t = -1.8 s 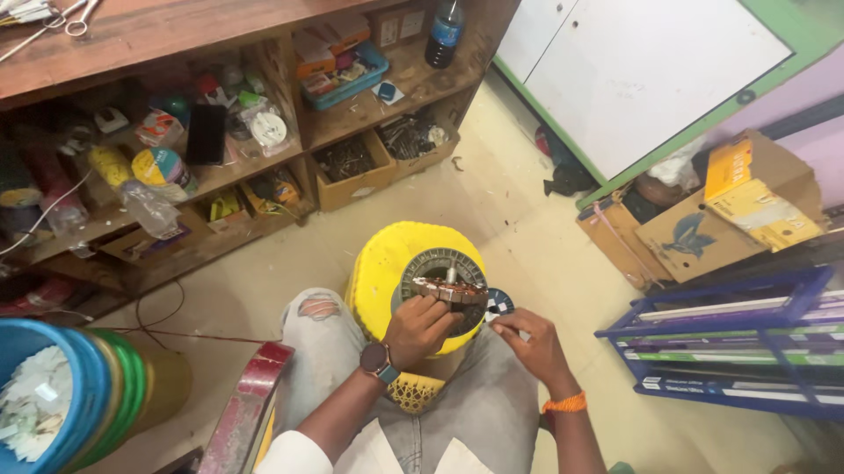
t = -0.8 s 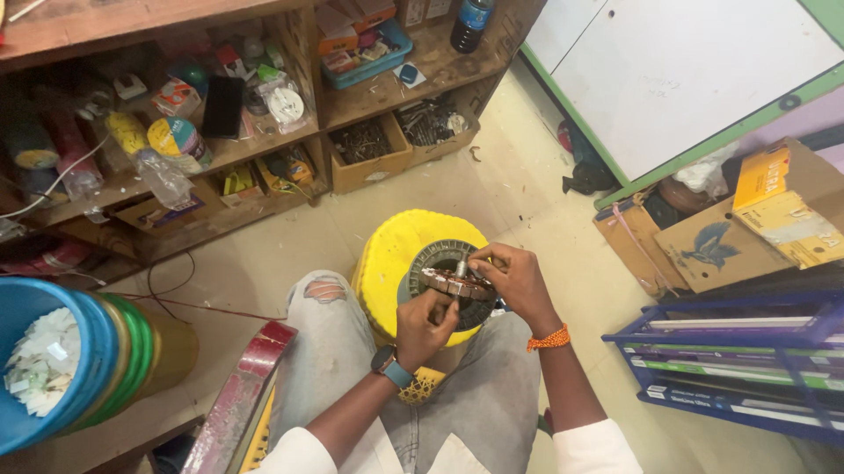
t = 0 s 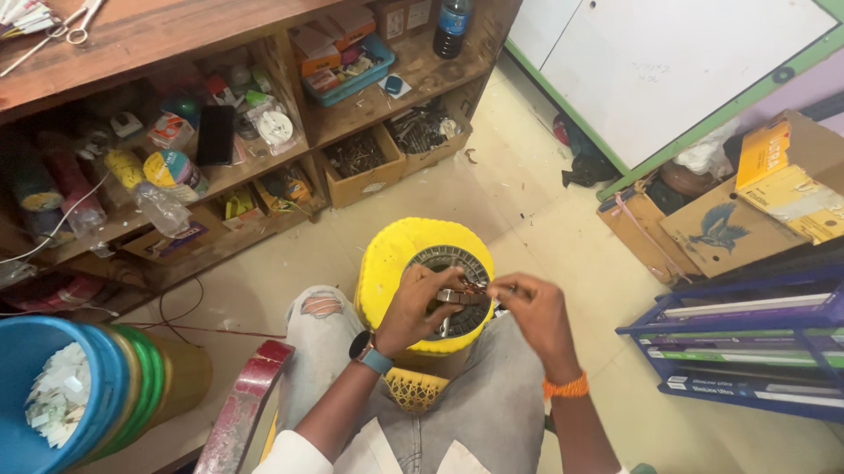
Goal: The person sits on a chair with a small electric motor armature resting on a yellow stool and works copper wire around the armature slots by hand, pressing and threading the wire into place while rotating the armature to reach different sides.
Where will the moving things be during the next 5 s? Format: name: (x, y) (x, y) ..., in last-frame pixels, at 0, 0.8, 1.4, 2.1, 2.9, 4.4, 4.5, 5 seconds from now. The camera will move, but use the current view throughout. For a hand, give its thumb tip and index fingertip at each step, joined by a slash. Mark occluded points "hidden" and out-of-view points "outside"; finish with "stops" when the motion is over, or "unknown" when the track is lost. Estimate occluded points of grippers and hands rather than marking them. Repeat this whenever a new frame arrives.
thin copper wire: (485, 288) (470, 308) (475, 275) (481, 304) (470, 311) (455, 274) (456, 273) (458, 267)
left hand: (458, 311)/(460, 269) (452, 315)/(447, 314) (465, 315)/(460, 289) (463, 312)/(468, 282) (458, 312)/(464, 286) (457, 303)/(453, 307) (457, 302)/(452, 306) (428, 317)/(428, 307)
right hand: (492, 292)/(492, 287) (478, 313)/(483, 308) (482, 274)/(483, 271) (484, 307)/(486, 306) (474, 316)/(479, 313) (459, 272)/(460, 271) (459, 270)/(460, 269) (462, 264)/(465, 264)

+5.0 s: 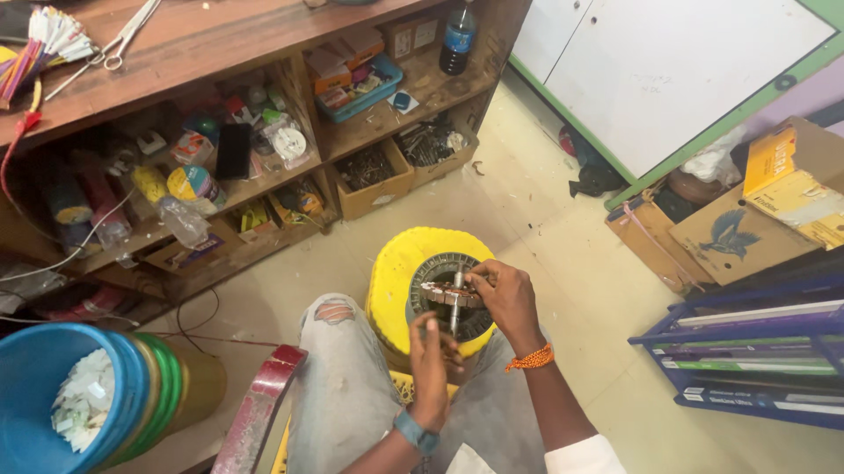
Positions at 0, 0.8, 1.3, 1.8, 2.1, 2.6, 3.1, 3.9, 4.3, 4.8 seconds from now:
thin copper wire: (466, 276) (476, 316) (482, 328) (470, 274) (494, 288) (472, 327) (476, 317) (477, 287) (482, 305) (478, 317)
left hand: (437, 326)/(437, 317) (464, 315)/(470, 272) (466, 323)/(459, 321) (460, 310)/(452, 314) (473, 319)/(475, 276) (465, 317)/(475, 295) (471, 325)/(465, 323) (473, 314)/(470, 275) (468, 319)/(477, 298) (472, 320)/(479, 297)
right hand: (469, 273)/(473, 274) (481, 320)/(486, 317) (486, 330)/(490, 327) (476, 274)/(480, 271) (497, 286)/(499, 284) (475, 327)/(479, 319) (482, 320)/(486, 314) (484, 288)/(487, 283) (486, 310)/(489, 302) (483, 322)/(488, 314)

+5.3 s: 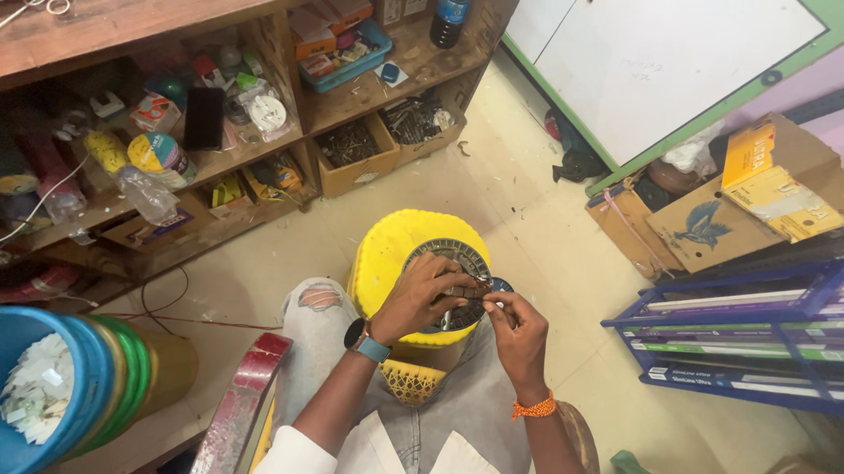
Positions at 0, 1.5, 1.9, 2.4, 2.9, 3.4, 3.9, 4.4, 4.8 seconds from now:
thin copper wire: (483, 302) (463, 286) (460, 274) (472, 266) (470, 308) (480, 322) (462, 262) (479, 291) (466, 307)
left hand: (465, 308)/(474, 283) (447, 301)/(439, 298) (459, 299)/(452, 299) (465, 308)/(461, 272) (456, 306)/(471, 283) (455, 310)/(449, 308) (452, 297)/(446, 303) (466, 304)/(468, 260) (461, 307)/(473, 285)
right hand: (489, 303)/(490, 300) (468, 287)/(466, 280) (467, 274)/(469, 272) (475, 265)/(478, 262) (473, 311)/(476, 305) (487, 326)/(491, 320) (467, 261)/(470, 260) (484, 294)/(485, 292) (470, 311)/(474, 307)

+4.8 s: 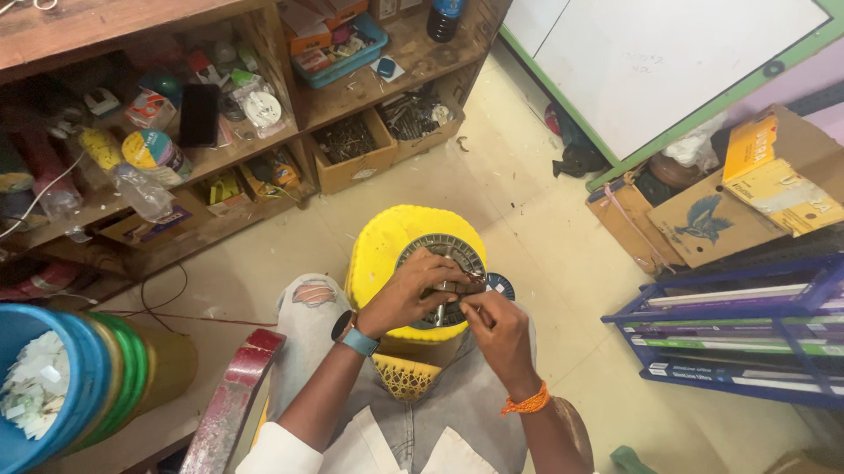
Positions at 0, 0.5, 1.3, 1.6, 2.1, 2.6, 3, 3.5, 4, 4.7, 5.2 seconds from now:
thin copper wire: (460, 303) (465, 301) (451, 268) (460, 268) (466, 290) (472, 288) (458, 303) (461, 302) (454, 267) (478, 294) (470, 298)
left hand: (455, 303)/(467, 280) (450, 305)/(443, 304) (449, 295)/(441, 299) (449, 296)/(442, 273) (455, 299)/(460, 277) (455, 301)/(465, 278) (455, 300)/(464, 273) (456, 310)/(450, 300) (438, 293)/(433, 293) (453, 301)/(459, 275) (453, 301)/(462, 276)
right hand: (464, 307)/(468, 303) (471, 306)/(476, 302) (454, 266)/(456, 265) (465, 266)/(469, 266) (471, 291)/(473, 290) (476, 288)/(477, 288) (461, 305)/(465, 302) (467, 307)/(469, 300) (460, 266)/(461, 261) (482, 297)/(485, 296) (473, 299)/(477, 302)

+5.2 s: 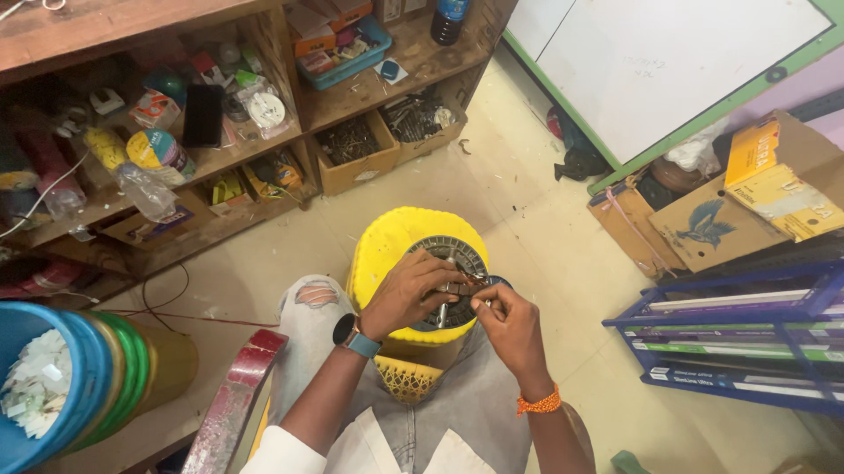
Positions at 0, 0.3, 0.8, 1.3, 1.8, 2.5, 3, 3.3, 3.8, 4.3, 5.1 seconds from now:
thin copper wire: (472, 302) (455, 312) (491, 323) (461, 257) (481, 258) (472, 308) (474, 303) (470, 303) (460, 318) (461, 280) (483, 287)
left hand: (455, 304)/(464, 279) (448, 302)/(466, 286) (453, 319)/(459, 309) (448, 298)/(440, 305) (460, 305)/(461, 270) (454, 306)/(465, 280) (453, 304)/(468, 280) (454, 303)/(467, 281) (451, 301)/(470, 281) (445, 307)/(436, 309) (458, 302)/(468, 263)
right hand: (476, 303)/(479, 305) (458, 315)/(464, 311) (502, 326)/(502, 322) (465, 256)/(468, 253) (484, 254)/(485, 254) (477, 309)/(477, 305) (485, 308)/(480, 300) (479, 307)/(475, 298) (465, 325)/(462, 315) (468, 283)/(469, 277) (488, 291)/(488, 289)

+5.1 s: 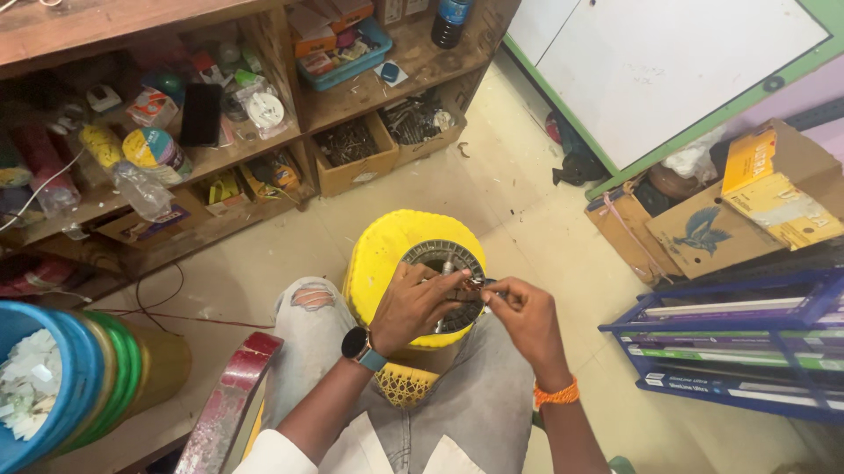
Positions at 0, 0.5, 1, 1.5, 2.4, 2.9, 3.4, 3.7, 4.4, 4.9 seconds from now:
copper-wound motor armature with shaft: (446, 287) (448, 287) (441, 282) (443, 282) (446, 287) (441, 280) (435, 271) (443, 273) (445, 279) (446, 284)
thin copper wire: (481, 292) (461, 320) (456, 277) (465, 266) (462, 311) (461, 298) (460, 286) (460, 280) (468, 261) (469, 301)
left hand: (456, 307)/(466, 268) (446, 316)/(465, 307) (447, 303)/(440, 309) (449, 300)/(440, 305) (449, 305)/(459, 282) (377, 272)/(384, 252) (425, 262)/(424, 258) (449, 291)/(444, 294) (454, 299)/(451, 276) (455, 301)/(464, 280)
right hand: (486, 296)/(487, 294) (463, 326)/(465, 319) (461, 275)/(463, 270) (471, 266)/(471, 265) (469, 317)/(471, 310) (385, 245)/(383, 236) unknown

